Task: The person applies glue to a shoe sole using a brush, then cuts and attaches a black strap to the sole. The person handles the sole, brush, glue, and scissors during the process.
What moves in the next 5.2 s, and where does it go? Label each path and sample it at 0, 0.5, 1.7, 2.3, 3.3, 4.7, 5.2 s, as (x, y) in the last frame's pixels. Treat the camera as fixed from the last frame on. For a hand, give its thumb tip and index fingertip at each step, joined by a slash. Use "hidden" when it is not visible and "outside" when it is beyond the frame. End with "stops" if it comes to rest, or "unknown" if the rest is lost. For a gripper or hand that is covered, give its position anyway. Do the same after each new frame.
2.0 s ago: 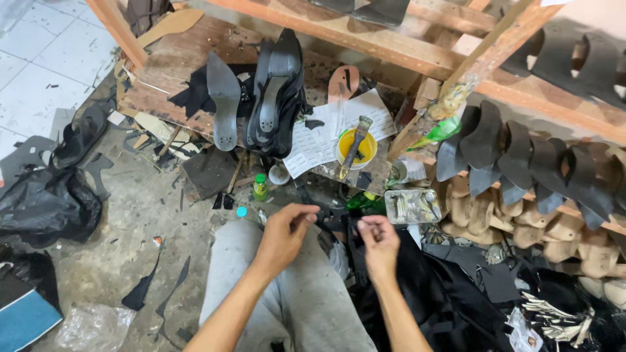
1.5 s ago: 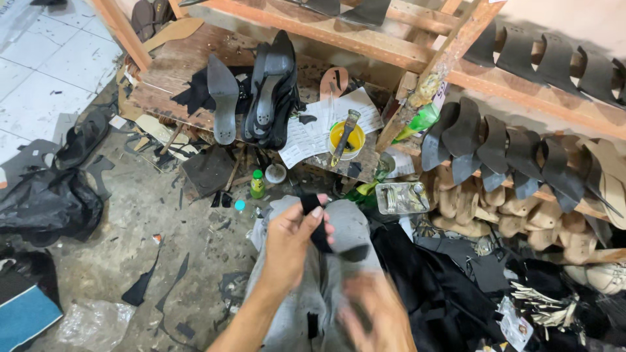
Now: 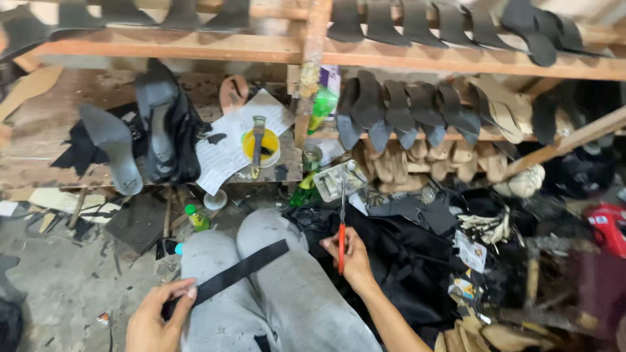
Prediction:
orange-handled scissors: (342, 225) (360, 239) (437, 258) (366, 304) hidden hidden hidden
short black strap: (230, 277) (241, 263) (286, 239) (240, 270) stops
long black strap: hidden hidden hidden (303, 270) (273, 286) (263, 236) (194, 273)
left hand: (193, 292)/(188, 280) (266, 254)/(262, 233) (290, 240)/(295, 230) (292, 198)/(308, 191) (256, 267)/(249, 237) outside unknown
right hand: (326, 243)/(336, 242) (340, 238)/(350, 241) (415, 248)/(427, 252) (355, 344)/(354, 321) (264, 255)/(256, 253) (529, 196)/(521, 190) (347, 259)/(342, 213)

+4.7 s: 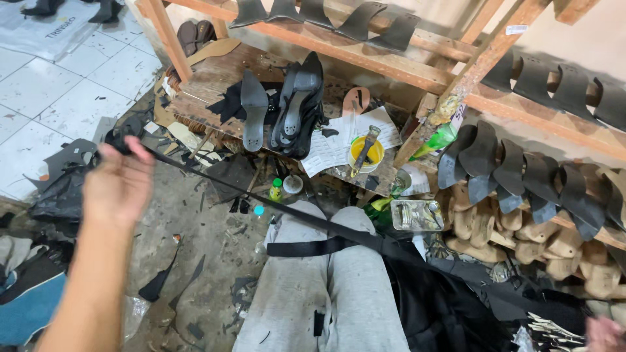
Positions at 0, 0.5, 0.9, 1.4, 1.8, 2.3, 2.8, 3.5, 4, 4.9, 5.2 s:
orange-handled scissors: hidden hidden hidden hidden hidden hidden (383, 253) (340, 292) (348, 278) (348, 274) (347, 273)
long black strap: (342, 232) (270, 236) (226, 239) (293, 300) (318, 301) (292, 304) (299, 304) (280, 307) stops
right hand: outside (405, 291)/(415, 246) (455, 293)/(444, 270) (412, 263)/(412, 229) (373, 234)/(384, 215) (354, 334)/(355, 322) (366, 265)/(358, 265) (369, 306)/(318, 319) (371, 290)/(321, 291) (367, 289)/(329, 303) (368, 286)/(325, 295)

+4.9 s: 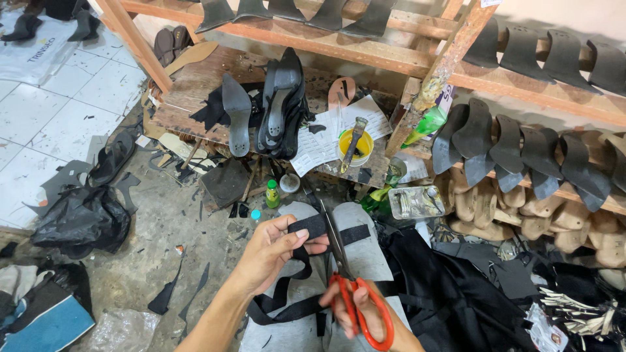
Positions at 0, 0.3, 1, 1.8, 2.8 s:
left hand: (303, 233)/(313, 232) (305, 231)/(314, 232) (304, 234)/(312, 234) (317, 230)/(319, 235) (310, 229)/(317, 230)
right hand: (364, 289)/(330, 304) (365, 286)/(325, 297) (354, 287)/(329, 305) (372, 306)/(333, 309) (364, 304)/(325, 306)

